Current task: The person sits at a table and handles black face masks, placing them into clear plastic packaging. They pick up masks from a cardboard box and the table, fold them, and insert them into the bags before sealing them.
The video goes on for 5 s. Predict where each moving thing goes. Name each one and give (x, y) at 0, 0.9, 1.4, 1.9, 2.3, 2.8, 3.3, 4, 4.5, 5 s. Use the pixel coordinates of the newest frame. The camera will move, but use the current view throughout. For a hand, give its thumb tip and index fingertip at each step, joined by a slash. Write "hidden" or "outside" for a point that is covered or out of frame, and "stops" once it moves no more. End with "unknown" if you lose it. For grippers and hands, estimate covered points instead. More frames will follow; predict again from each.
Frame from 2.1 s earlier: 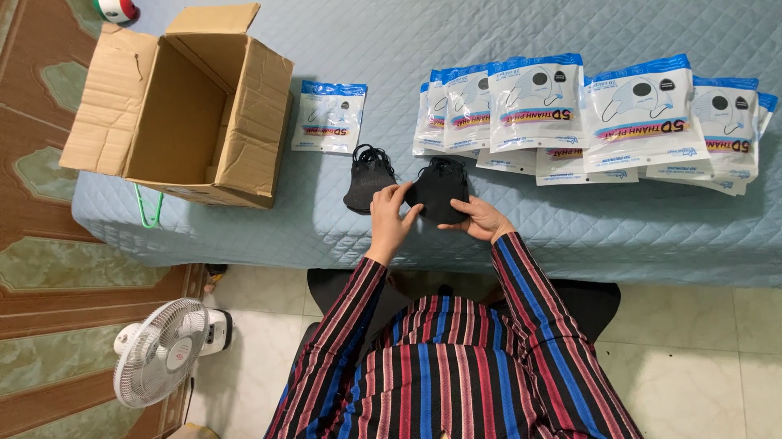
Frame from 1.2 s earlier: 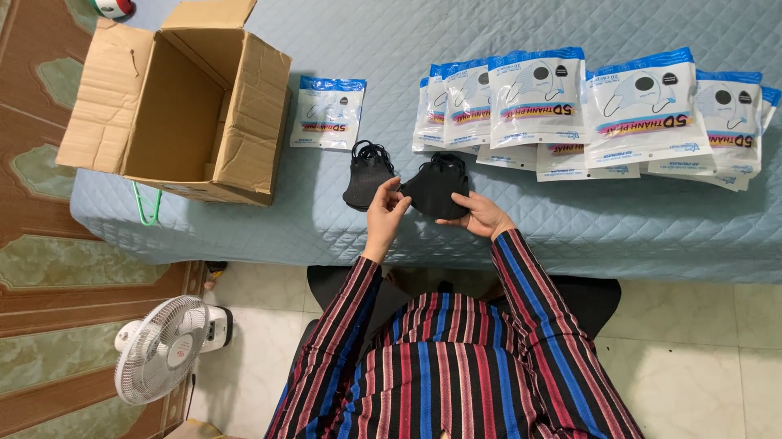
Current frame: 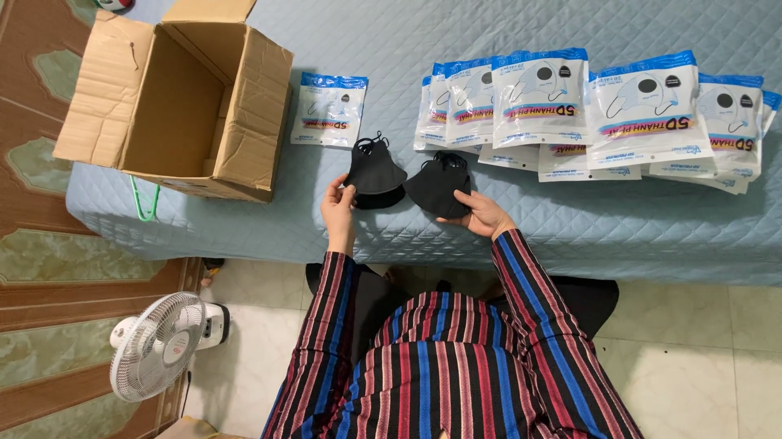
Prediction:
black face mask: hidden hidden (439, 190) (438, 191) (435, 187) (430, 189) (390, 177) (374, 182) stops
left hand: (352, 187)/(346, 175) (366, 188)/(357, 178) (421, 201)/(409, 180) (419, 201)/(406, 182) (414, 199)/(409, 195) (401, 198)/(399, 189) (370, 186)/(364, 174) (352, 195)/(341, 183) (399, 192)/(388, 175) (418, 200)/(407, 180)

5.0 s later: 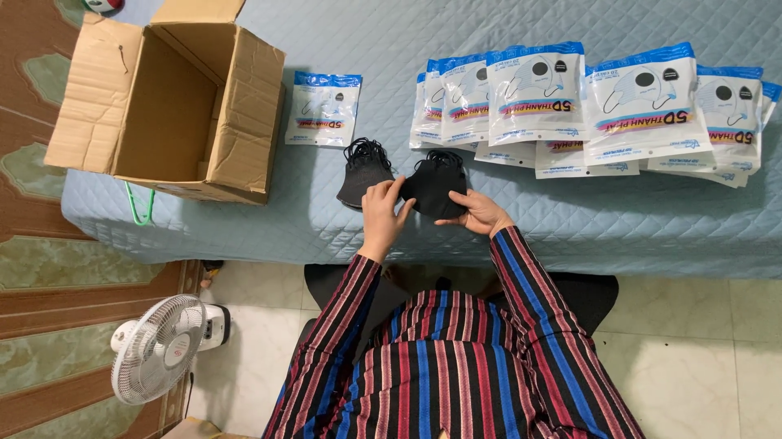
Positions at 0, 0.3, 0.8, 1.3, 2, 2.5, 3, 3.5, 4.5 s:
black face mask: (435, 188) (435, 186) (415, 181) (370, 179) (365, 179) (365, 179) (365, 179) (365, 179) hidden
black face mask: hidden hidden hidden hidden (434, 188) (435, 188) (435, 186) (433, 187) (370, 175)
left hand: (414, 198)/(403, 178) (412, 198)/(405, 181) (388, 190)/(386, 183) (345, 196)/(341, 184) (397, 193)/(390, 180) (414, 198)/(402, 180) (411, 200)/(406, 182) (407, 199)/(406, 185) (350, 192)/(346, 181)

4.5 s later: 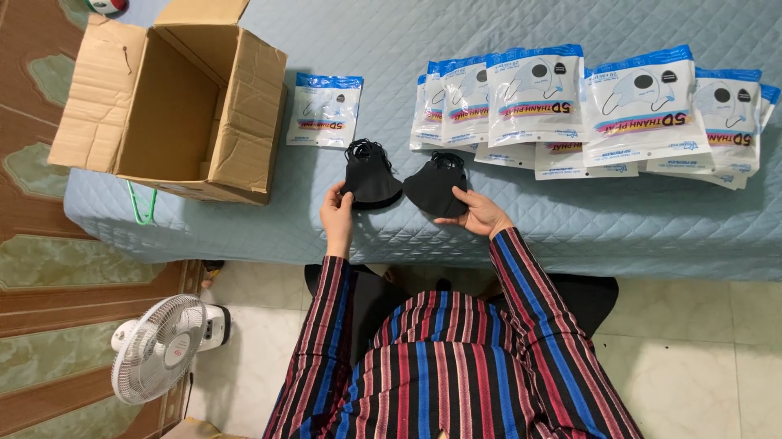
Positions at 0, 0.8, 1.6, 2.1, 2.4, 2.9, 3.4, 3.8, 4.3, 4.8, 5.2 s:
black face mask: hidden hidden (434, 191) (435, 189) (436, 189) (435, 189) (433, 186) (393, 172) (368, 180) stops
left hand: (350, 194)/(346, 183) (347, 199)/(335, 186) (409, 200)/(400, 184) (412, 202)/(405, 182) (412, 203)/(408, 182) (417, 204)/(411, 198) (406, 204)/(407, 203) (372, 190)/(371, 183) (349, 198)/(342, 190) (352, 198)/(339, 186) (395, 196)/(389, 182)

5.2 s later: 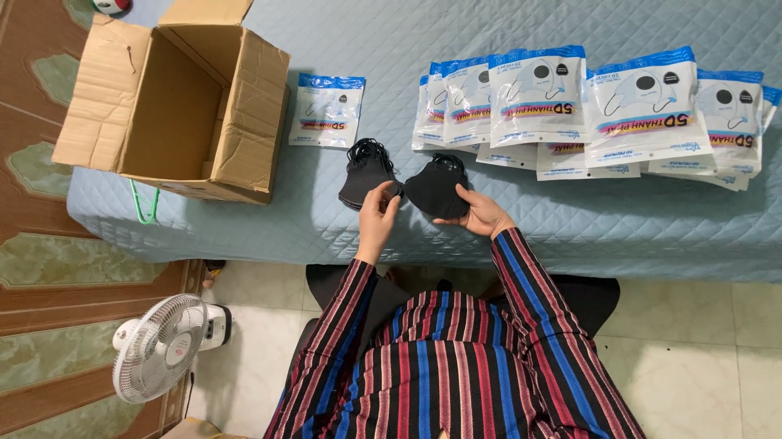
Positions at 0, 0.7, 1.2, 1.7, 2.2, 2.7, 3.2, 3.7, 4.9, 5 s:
black face mask: (437, 189) (436, 189) (434, 190) (395, 175) (368, 177) stops
left hand: (397, 197)/(391, 182) (415, 203)/(404, 184) (412, 205)/(409, 192) (377, 190)/(371, 178) (352, 194)/(340, 178) (364, 191)/(352, 178) (416, 202)/(405, 181) (413, 202)/(400, 181) (418, 206)/(418, 193) (417, 204)/(417, 191)

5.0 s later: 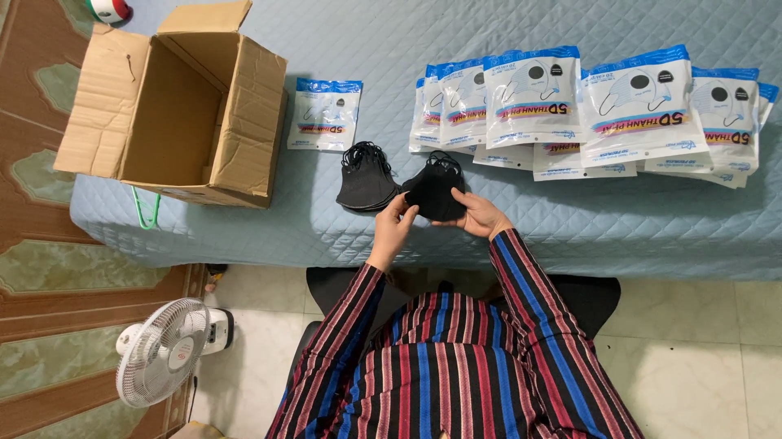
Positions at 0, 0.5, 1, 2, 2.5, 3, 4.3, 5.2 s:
black face mask: (434, 190) (396, 176) (368, 182) (365, 182) (365, 182) (365, 182) hidden hidden
black face mask: hidden hidden hidden (435, 192) (434, 192) (434, 192) (363, 176) (371, 184)
left hand: (415, 206)/(416, 194) (382, 192)/(377, 177) (353, 201)/(336, 186) (412, 205)/(396, 179) (414, 207)/(400, 181) (417, 206)/(412, 193) (349, 195)/(336, 183) (355, 197)/(344, 185)
right hand: (451, 188)/(432, 191) (452, 186)/(431, 187) (454, 185)/(434, 186) (455, 184)/(434, 189) (451, 186)/(431, 192) (450, 189)/(430, 192) (466, 177)/(434, 188) (459, 183)/(436, 186)

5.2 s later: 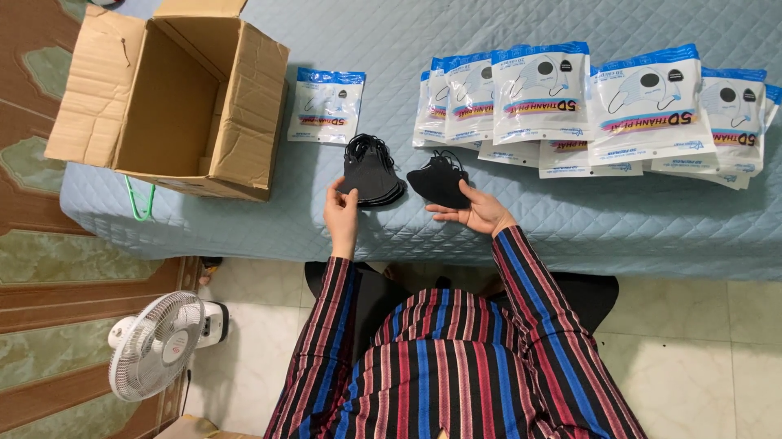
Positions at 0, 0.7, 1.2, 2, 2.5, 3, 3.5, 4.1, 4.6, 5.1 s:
bunch of black face masks: (440, 182) (438, 182) (439, 184) (442, 187) (432, 183) (433, 183) (430, 195) (390, 174) (369, 176) (383, 187)
black face mask: hidden (437, 184) (438, 185) (419, 182) (361, 167) (364, 176) (357, 171) (357, 171) hidden hidden
left hand: (353, 191)/(343, 179) (417, 198)/(405, 170) (415, 197)/(411, 176) (397, 188)/(393, 180) (344, 182)/(335, 171) (346, 191)/(334, 182) (403, 197)/(395, 184) (368, 178)/(368, 168) (344, 181)/(330, 172) (376, 190)/(364, 188)
right hand: (460, 179)/(437, 182) (459, 182)/(437, 187) (454, 182)/(431, 185) (451, 187)/(433, 184) (454, 186)/(437, 183) (454, 185)/(436, 182) (448, 197)/(429, 193) (412, 181)/(402, 174) (399, 163)/(409, 162) (379, 183)/(393, 177)

